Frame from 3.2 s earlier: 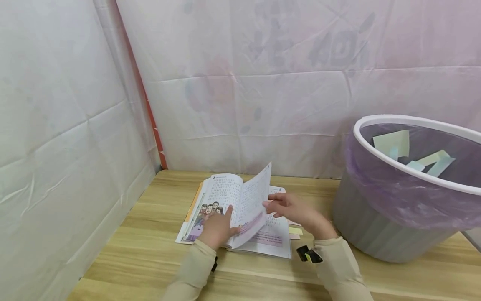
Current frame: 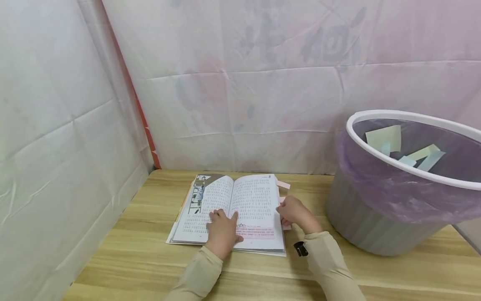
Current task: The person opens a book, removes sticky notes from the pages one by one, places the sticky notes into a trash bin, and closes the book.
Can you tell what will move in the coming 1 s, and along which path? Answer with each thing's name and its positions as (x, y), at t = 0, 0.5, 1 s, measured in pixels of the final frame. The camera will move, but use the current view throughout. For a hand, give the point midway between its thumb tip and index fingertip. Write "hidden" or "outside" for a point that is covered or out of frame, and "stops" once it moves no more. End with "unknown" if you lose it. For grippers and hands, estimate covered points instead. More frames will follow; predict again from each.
right hand: (288, 215) (282, 210) (273, 210)

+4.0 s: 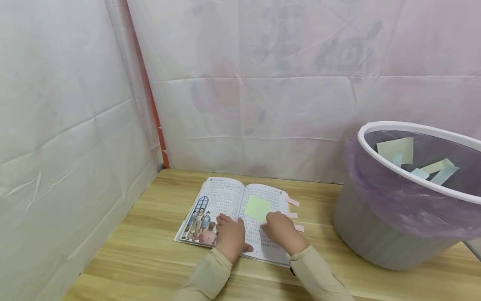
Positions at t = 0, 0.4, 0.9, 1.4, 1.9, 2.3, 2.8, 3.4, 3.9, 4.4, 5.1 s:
green square sticky note: (257, 208) (250, 206) (253, 206) (249, 201) (256, 199) (262, 194) (271, 175) (414, 146) (415, 163) hidden hidden
right hand: (272, 231) (258, 217) (249, 217) (259, 206) (273, 208) (279, 203) (293, 181) (452, 170) (466, 167) (373, 184) (300, 233)

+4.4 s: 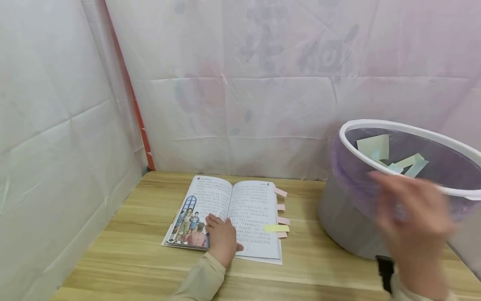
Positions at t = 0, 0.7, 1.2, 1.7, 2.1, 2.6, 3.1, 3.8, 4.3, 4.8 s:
yellow sticky strip: (277, 228) (271, 227) (271, 226) (272, 223) (340, 174) (407, 157) hidden hidden hidden hidden
right hand: (366, 187) (289, 231) (289, 231) (294, 222) (369, 175) (441, 158) (399, 169) (283, 187) (283, 187) (276, 212)

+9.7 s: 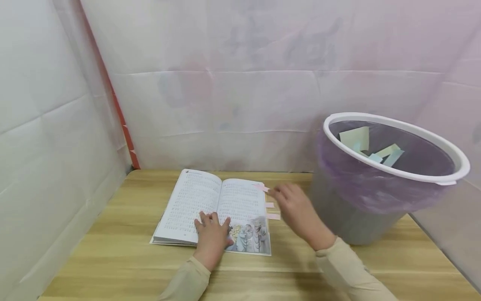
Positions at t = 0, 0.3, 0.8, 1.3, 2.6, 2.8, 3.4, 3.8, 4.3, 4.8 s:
pink sticky strip: (263, 189) (371, 164) hidden hidden hidden hidden hidden hidden hidden hidden
pink sticky strip: (267, 190) (267, 190) (267, 190) (267, 190) (260, 185) (260, 185) (269, 177) (349, 151) (373, 146) (383, 155)
right hand: (285, 195) (369, 144) (403, 144) (309, 177) (273, 189) (274, 187) (287, 178) (372, 154) (391, 157) (404, 158)

